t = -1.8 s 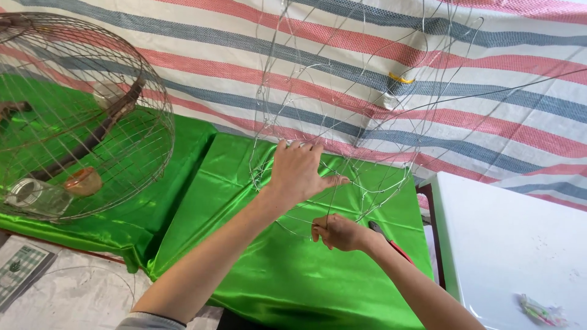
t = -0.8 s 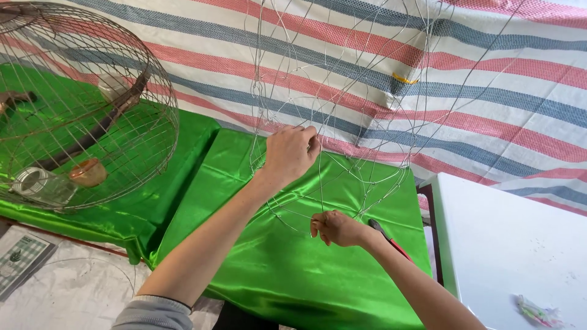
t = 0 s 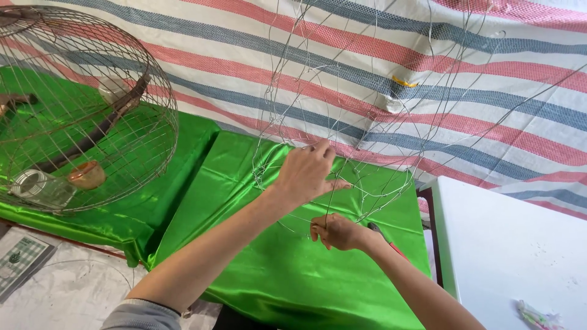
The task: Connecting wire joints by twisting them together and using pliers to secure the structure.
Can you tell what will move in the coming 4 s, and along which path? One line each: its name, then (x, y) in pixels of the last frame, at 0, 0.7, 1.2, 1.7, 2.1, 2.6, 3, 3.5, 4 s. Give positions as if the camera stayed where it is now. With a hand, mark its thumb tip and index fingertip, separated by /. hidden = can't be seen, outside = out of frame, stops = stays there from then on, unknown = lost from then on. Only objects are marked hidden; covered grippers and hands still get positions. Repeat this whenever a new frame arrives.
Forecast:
left hand: (352, 188)/(328, 160) (362, 197)/(361, 192) (338, 167)/(333, 167) (331, 158)/(321, 155) (329, 156)/(324, 151) (317, 150)/(319, 143) (314, 155)/(325, 144) (322, 187)/(335, 171) (310, 244)/(310, 226)
right hand: (314, 229)/(315, 242) (314, 231)/(315, 244) (313, 230)/(314, 243) (313, 229)/(314, 243) (314, 229)/(315, 243) (314, 230)/(316, 244) (315, 227)/(314, 238) (314, 229)/(315, 238) (306, 224)/(313, 224)

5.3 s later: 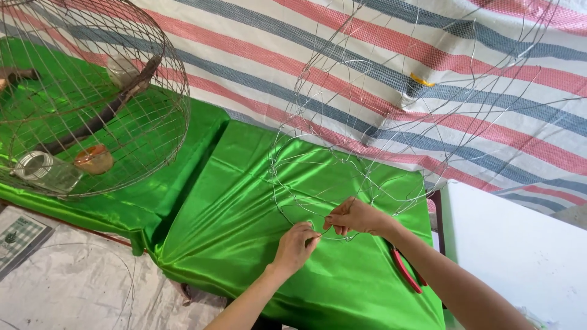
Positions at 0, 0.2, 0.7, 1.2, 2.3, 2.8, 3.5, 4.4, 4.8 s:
red-handled pliers: (400, 260) (400, 260) (400, 260) (400, 260) (400, 254) (398, 249) (378, 263) (367, 250) (368, 248)
left hand: (320, 240)/(320, 236) (317, 246)/(317, 237) (306, 237)/(319, 228) (337, 235)/(336, 223) (327, 208)/(339, 224) (324, 207)/(340, 222) stops
right hand: (327, 221)/(326, 228) (322, 217)/(320, 219) (329, 218)/(332, 222) (326, 220)/(329, 217) (399, 270)/(406, 264) (393, 265)/(406, 253) (374, 269)/(370, 277) (355, 247)/(359, 263) (357, 246)/(363, 263)

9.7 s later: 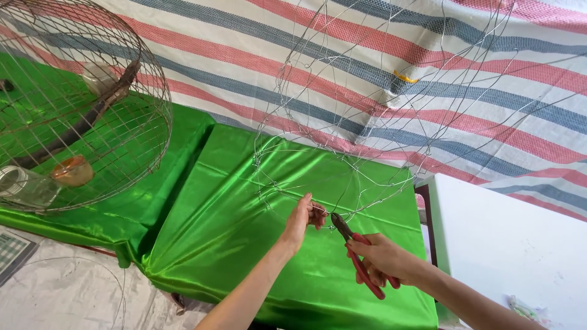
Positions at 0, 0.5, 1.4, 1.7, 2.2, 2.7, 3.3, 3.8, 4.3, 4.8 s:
red-handled pliers: (359, 248) (367, 236) (363, 245) (363, 252) (353, 245) (347, 241) (342, 241) (364, 233) (365, 225) (360, 223)
right hand: (351, 245)/(352, 259) (359, 237)/(365, 251) (357, 247)/(363, 259) (355, 259)/(363, 269) (343, 246)/(352, 260) (336, 236)/(342, 254) (331, 244)/(342, 265) (362, 244)/(371, 238) (364, 241)/(371, 220) (358, 239)/(367, 218)

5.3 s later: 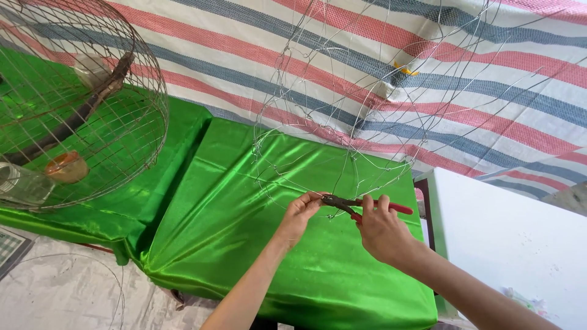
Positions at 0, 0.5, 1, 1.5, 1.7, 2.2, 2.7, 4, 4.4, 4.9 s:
right hand: (360, 224)/(367, 203) (360, 221)/(370, 204) (352, 227)/(363, 214) (367, 228)/(365, 214) (369, 224)/(365, 212) (370, 226)/(366, 213) (366, 220)/(364, 212) (365, 223)/(366, 217) (365, 221)/(368, 216) (366, 219)/(366, 210)

